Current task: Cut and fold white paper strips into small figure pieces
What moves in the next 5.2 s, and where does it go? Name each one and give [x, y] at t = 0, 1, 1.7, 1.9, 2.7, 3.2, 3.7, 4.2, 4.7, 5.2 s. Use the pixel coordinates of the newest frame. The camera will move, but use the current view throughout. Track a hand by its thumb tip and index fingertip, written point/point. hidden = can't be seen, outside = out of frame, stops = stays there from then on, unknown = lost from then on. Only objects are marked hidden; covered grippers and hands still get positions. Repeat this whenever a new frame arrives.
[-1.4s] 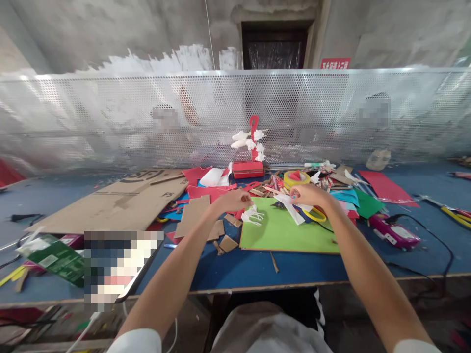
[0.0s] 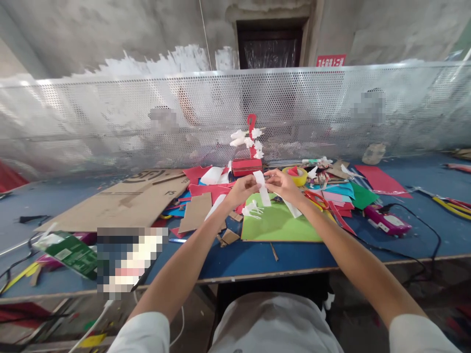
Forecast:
right hand: [266, 186]/[265, 176] [264, 186]/[266, 169] [265, 186]/[265, 169] [264, 187]/[265, 170] [264, 187]/[265, 174] [263, 187]/[265, 174] [262, 185]/[266, 182] [262, 185]/[267, 182] [262, 185]/[261, 188] [263, 186]/[262, 189]

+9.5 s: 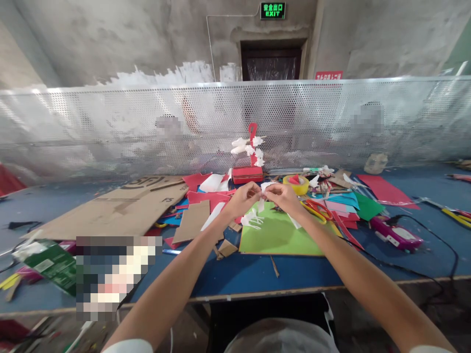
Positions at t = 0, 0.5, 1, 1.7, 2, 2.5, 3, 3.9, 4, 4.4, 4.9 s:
white paper strip: [263, 192] [263, 192] [263, 191] [263, 189] [262, 193] [262, 191] [265, 191] [260, 191] [259, 192] [257, 188] [239, 189]
left hand: [262, 194]/[260, 195] [263, 194]/[264, 194] [262, 194]/[262, 195] [261, 191]/[260, 195] [260, 190]/[261, 193] [263, 192]/[260, 194] [262, 192]/[259, 194] [251, 193]/[252, 191] [249, 193]/[250, 191] [244, 191]/[245, 192] [241, 186]/[242, 189]
right hand: [265, 193]/[264, 196] [265, 194]/[264, 196] [266, 194]/[264, 196] [266, 193]/[265, 194] [266, 192]/[265, 193] [265, 193]/[265, 194] [263, 193]/[264, 195] [267, 193]/[269, 193] [270, 192]/[271, 191] [275, 188]/[276, 188] [284, 179]/[284, 180]

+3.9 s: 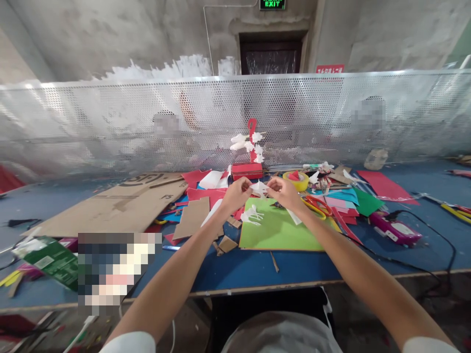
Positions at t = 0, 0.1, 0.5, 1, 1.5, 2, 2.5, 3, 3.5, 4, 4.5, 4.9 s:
white paper strip: [259, 188] [258, 189] [257, 185] [238, 186] [244, 184] [251, 187] [253, 177] [254, 179] [251, 178] [254, 179] [253, 177] [249, 176]
white paper strip: hidden hidden hidden [282, 181] [283, 195] [282, 198] stops
left hand: [250, 190]/[251, 188] [248, 190]/[249, 188] [243, 188]/[244, 189] [240, 183]/[241, 186] [246, 185]/[245, 186] [253, 187]/[252, 190] [253, 177]/[251, 180] [256, 178]/[254, 180] [251, 177]/[250, 179] [253, 180]/[254, 181] [249, 176]/[249, 180] [252, 179]/[252, 179]
right hand: [267, 190]/[268, 189] [270, 188]/[270, 188] [274, 184]/[276, 184] [283, 176]/[283, 177] [284, 191]/[285, 190] [277, 194]/[277, 189] [262, 187]/[260, 186] [264, 192]/[263, 192] [261, 189]/[258, 190] [268, 189]/[264, 190] [270, 189]/[270, 189] [262, 182]/[256, 179]

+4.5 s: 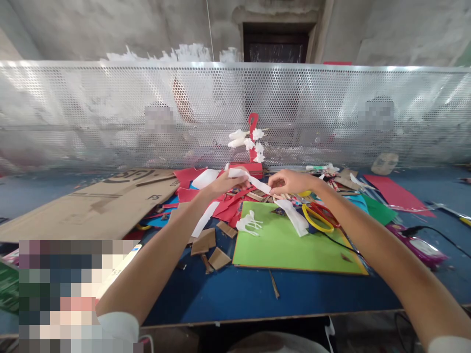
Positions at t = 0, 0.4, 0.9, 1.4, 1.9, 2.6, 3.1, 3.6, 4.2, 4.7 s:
white paper strip: [252, 179] [248, 178] [251, 181] [257, 191] [260, 195] [259, 195] [258, 195] [258, 194] [258, 192] [256, 191]
left hand: [248, 178]/[248, 182] [251, 182]/[251, 181] [247, 180]/[252, 175] [247, 167]/[253, 173] [261, 194]/[259, 197] [260, 193]/[259, 196] [259, 193]/[259, 195] [258, 192]/[257, 195] [259, 191]/[257, 194] [258, 189]/[256, 191]
right hand: [272, 194]/[271, 194] [263, 186]/[256, 181] [263, 190]/[257, 182] [267, 194]/[265, 186] [268, 194]/[262, 191] [267, 194]/[265, 193] [267, 195]/[265, 195] [270, 196]/[268, 195] [279, 198]/[276, 198] [281, 184]/[273, 182]

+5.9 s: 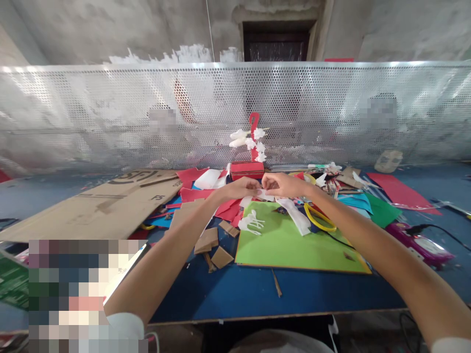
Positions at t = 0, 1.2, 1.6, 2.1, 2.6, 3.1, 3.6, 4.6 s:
white paper strip: [259, 195] [262, 194] [263, 193] [264, 191] [265, 187] [264, 185] [267, 181] [268, 180]
left hand: [262, 194]/[261, 195] [259, 194]/[260, 193] [259, 193]/[259, 195] [261, 196]/[260, 197] [262, 196]/[263, 196] [263, 195]/[264, 190] [263, 194]/[264, 182] [263, 189]/[267, 187]
right hand: [267, 194]/[265, 189] [266, 200]/[259, 192] [269, 194]/[260, 193] [266, 191]/[261, 193] [265, 189]/[263, 190] [266, 185]/[264, 186] [266, 180]/[266, 181] [267, 185]/[266, 179]

